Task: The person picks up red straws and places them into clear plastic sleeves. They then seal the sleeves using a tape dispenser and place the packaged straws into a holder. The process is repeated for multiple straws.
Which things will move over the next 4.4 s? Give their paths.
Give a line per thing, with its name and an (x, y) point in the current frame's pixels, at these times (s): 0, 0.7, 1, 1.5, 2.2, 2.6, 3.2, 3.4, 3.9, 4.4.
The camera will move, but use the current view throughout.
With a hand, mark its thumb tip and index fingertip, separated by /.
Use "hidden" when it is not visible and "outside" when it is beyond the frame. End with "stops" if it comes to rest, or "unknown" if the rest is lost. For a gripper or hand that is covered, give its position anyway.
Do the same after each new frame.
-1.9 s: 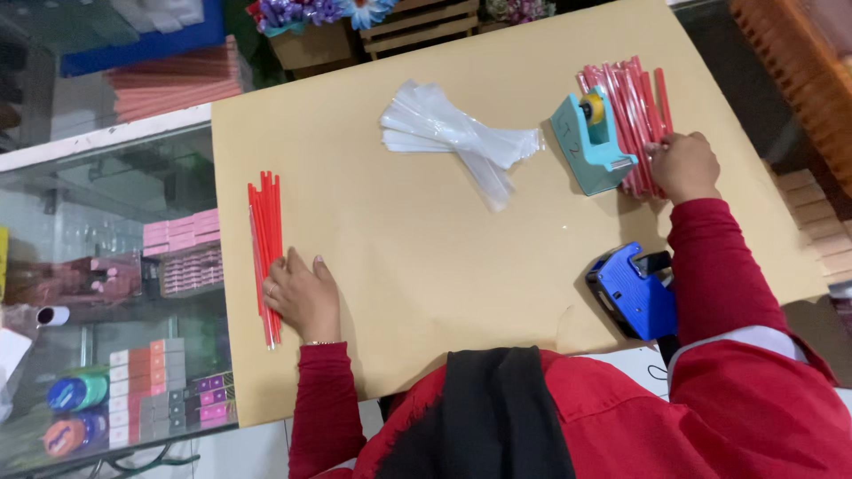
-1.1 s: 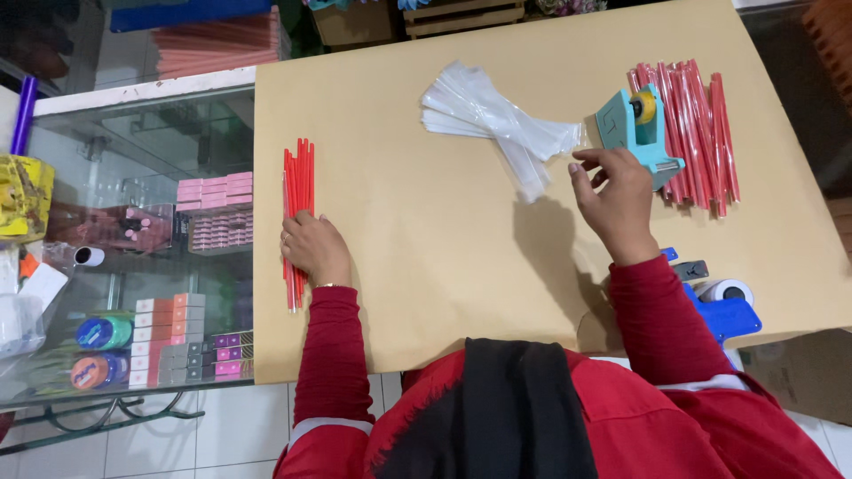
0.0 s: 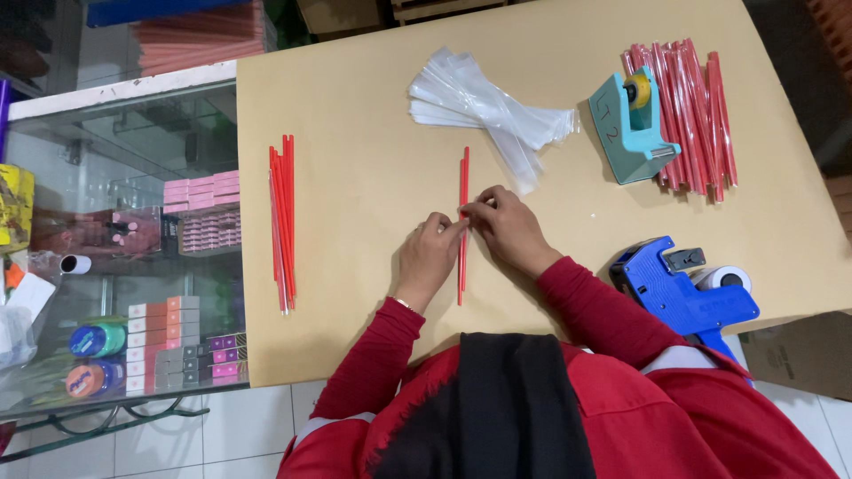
red straw: (463, 224) (467, 220) (474, 221) (478, 201) (475, 212) (477, 212) (482, 214) (496, 218) (481, 231) (519, 179)
red straw: (461, 232) (418, 223) (379, 224) (440, 240) (472, 214) (474, 213) (482, 216) (496, 221) (479, 233) (520, 181)
clear plastic sleeve: hidden hidden hidden hidden (517, 140) (510, 148) (460, 173) (454, 169) (416, 155) (389, 178)
left hand: (458, 236)/(465, 226) (417, 228)/(421, 220) (376, 231)/(375, 224) (443, 240)/(427, 225) (455, 217)/(456, 208) (468, 214)/(465, 204) (461, 205)/(454, 207) (461, 204)/(448, 202) (372, 159)/(373, 144) (421, 184)/(417, 173)
right hand: (474, 219)/(467, 211) (473, 210)/(473, 205) (483, 205)/(491, 199) (485, 201)/(490, 198) (521, 179)/(546, 173) (515, 176)/(523, 182) (473, 217)/(474, 207) (475, 218)/(486, 212) (476, 232)/(480, 229) (511, 188)/(509, 178)

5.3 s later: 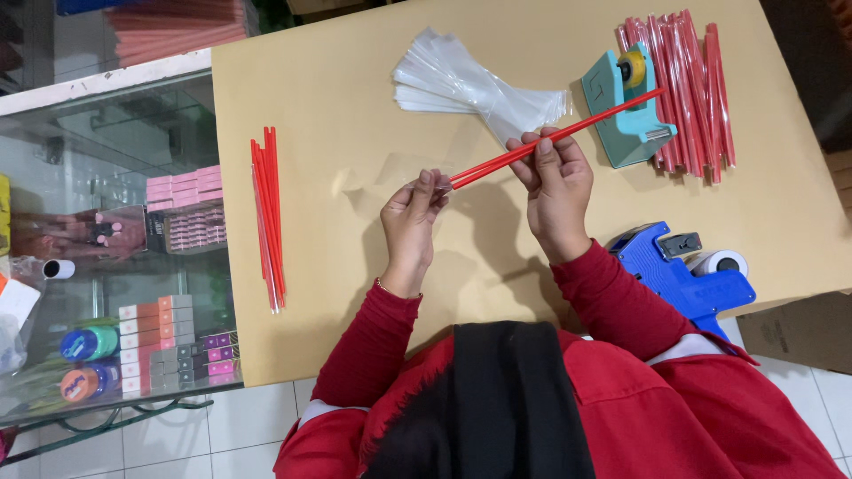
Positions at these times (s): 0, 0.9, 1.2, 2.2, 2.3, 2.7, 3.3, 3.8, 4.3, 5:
red straw: (554, 137) (490, 184) (457, 172) (395, 213) (399, 210) (408, 205) (422, 201) (418, 204) (447, 194) (458, 206)
red straw: (554, 141) (490, 188) (457, 176) (395, 216) (399, 213) (408, 209) (422, 204) (418, 206) (447, 196) (458, 209)
clear plastic sleeve: (393, 184) (398, 187) (367, 188) (395, 211) (399, 209) (414, 202) (424, 198) (421, 201) (447, 191) (457, 203)
left hand: (427, 171)/(437, 174) (441, 186)/(441, 188) (417, 182)/(417, 183) (477, 195)/(474, 187) (464, 193)/(460, 176) (435, 192)/(434, 183) (430, 191)/(435, 182) (439, 193)/(441, 184) (406, 196)/(400, 187) (421, 216)/(423, 212)
right hand: (545, 141)/(545, 132) (474, 187)/(478, 175) (559, 151)/(553, 139) (484, 194)/(488, 184) (491, 188)/(494, 181) (508, 179)/(510, 181) (511, 199)/(496, 183) (520, 180)/(509, 171) (523, 188)/(524, 183) (499, 196)/(507, 189)

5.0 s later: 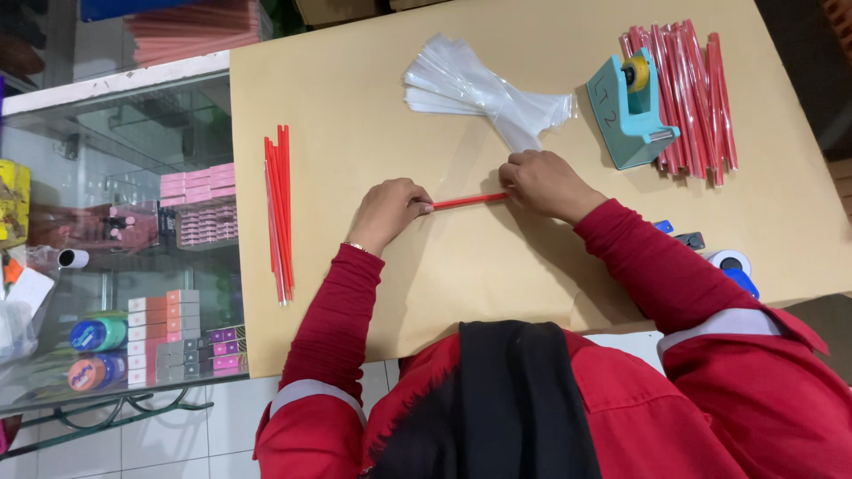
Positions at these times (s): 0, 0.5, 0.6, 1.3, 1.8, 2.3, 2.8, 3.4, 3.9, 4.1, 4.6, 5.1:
left hand: (427, 210)/(429, 206) (422, 201)/(426, 198) (422, 201)/(424, 198) (419, 203)/(420, 201) (427, 204)/(424, 199) (427, 197)/(434, 197) (422, 195)/(432, 198) (421, 198)/(424, 202) (421, 198)/(425, 202) (424, 201)/(425, 203) (432, 200)/(432, 199) (458, 206)/(462, 203)
right hand: (504, 192)/(512, 186) (496, 189)/(497, 189) (494, 191)/(499, 187) (494, 191)/(497, 187) (496, 190)/(500, 187) (485, 193)/(489, 189) (490, 194)/(488, 194) (493, 196)/(493, 193) (500, 202)/(495, 198) (494, 197)/(494, 198) (491, 182)/(496, 184) (484, 173)/(489, 177)

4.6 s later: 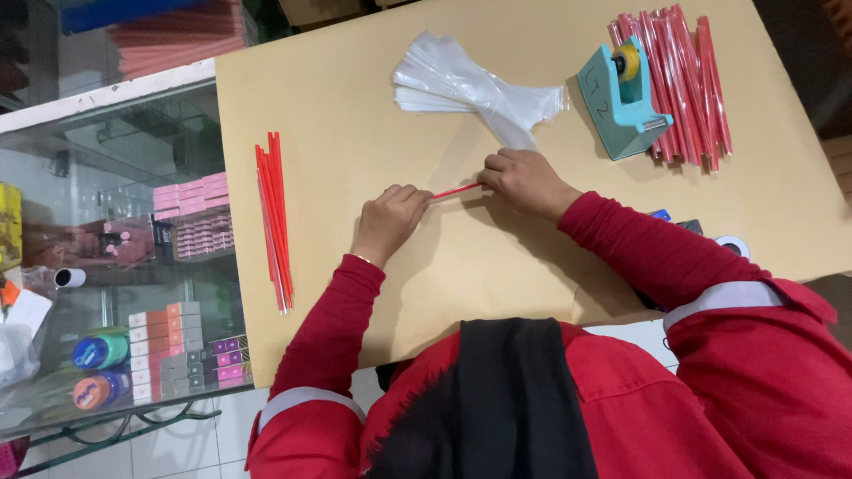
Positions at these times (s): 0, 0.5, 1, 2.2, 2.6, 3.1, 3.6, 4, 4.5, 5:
red straw: (455, 190) (468, 193) (474, 178) (512, 174) (503, 174) (488, 166) (470, 139) (475, 127) stops
red straw: (455, 192) (469, 194) (476, 180) (513, 175) (504, 174) (489, 166) (471, 140) (476, 127) stops
clear plastic sleeve: (455, 190) (468, 191) (474, 177) (512, 172) (503, 171) (488, 163) (470, 137) (475, 124) stops
left hand: (426, 202)/(426, 200) (452, 207)/(457, 204) (461, 220)/(461, 208) (490, 226)/(486, 214) (486, 220)/(486, 214) (479, 210)/(477, 205) (467, 188)/(464, 183) (473, 182)/(467, 176) (479, 182)/(475, 175) (480, 181)/(476, 174)
right hand: (484, 180)/(490, 181) (476, 174)/(481, 177) (480, 162)/(485, 154) (521, 141)/(522, 153) (659, 104)/(659, 114) (670, 108)/(662, 114) (648, 143)/(650, 146) (591, 151)/(587, 155) (497, 136)/(494, 143) (488, 126)/(488, 128)

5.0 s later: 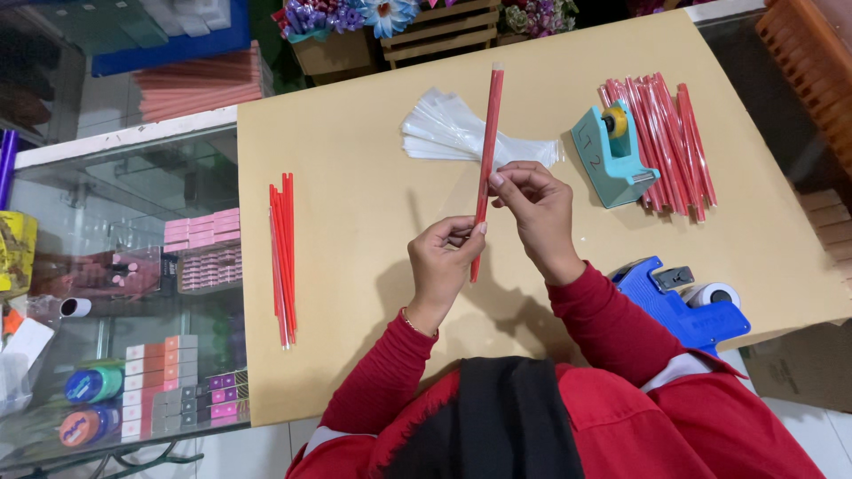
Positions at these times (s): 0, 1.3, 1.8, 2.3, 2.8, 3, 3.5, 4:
red straw: (486, 176) (492, 200) (461, 183) (430, 157) (456, 137) (450, 152) (471, 159) (457, 153)
red straw: (487, 176) (494, 200) (462, 183) (431, 157) (457, 137) (451, 152) (473, 159) (458, 153)
clear plastic sleeve: (486, 173) (492, 197) (461, 180) (428, 154) (456, 134) (449, 149) (472, 156) (457, 150)
left hand: (484, 227)/(481, 220) (486, 243)/(488, 241) (467, 231)/(464, 226) (451, 209)/(448, 205) (473, 232)/(477, 227) (477, 237)/(480, 229) (476, 244)/(480, 238) (468, 236)/(471, 229)
right hand: (492, 177)/(493, 179) (493, 201)/(483, 187) (484, 215)/(478, 202) (461, 256)/(461, 240) (475, 246)/(487, 220) (493, 257)/(506, 224) (641, 160)/(641, 169) (650, 192)/(647, 196)

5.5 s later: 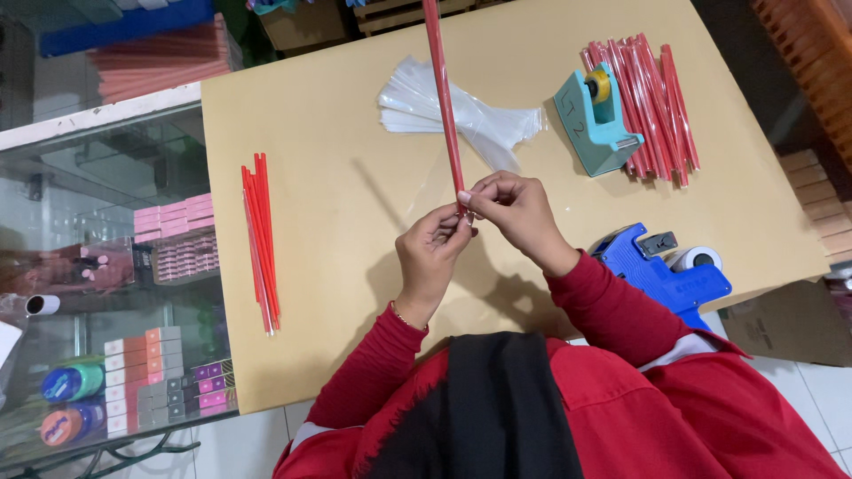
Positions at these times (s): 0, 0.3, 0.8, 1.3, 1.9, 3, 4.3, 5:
red straw: (446, 106) (445, 111) (433, 116) (448, 129) (476, 139) (423, 162) (468, 216) (470, 227)
red straw: (447, 106) (447, 111) (434, 116) (449, 129) (477, 139) (424, 162) (469, 216) (471, 227)
clear plastic sleeve: (446, 105) (446, 108) (433, 113) (448, 126) (476, 137) (423, 162) (468, 216) (470, 227)
left hand: (466, 218)/(467, 205) (471, 222)/(467, 208) (482, 232)/(463, 193) (459, 217)/(467, 213) (468, 222)/(477, 215) (451, 207)/(427, 176) (473, 215)/(473, 202) (477, 224)/(475, 211)
right hand: (464, 197)/(471, 209) (464, 201)/(470, 204) (456, 220)/(455, 186) (460, 221)/(463, 204) (467, 185)/(477, 204) (463, 230)/(461, 219) (495, 130)/(493, 127) (626, 129)/(625, 140)

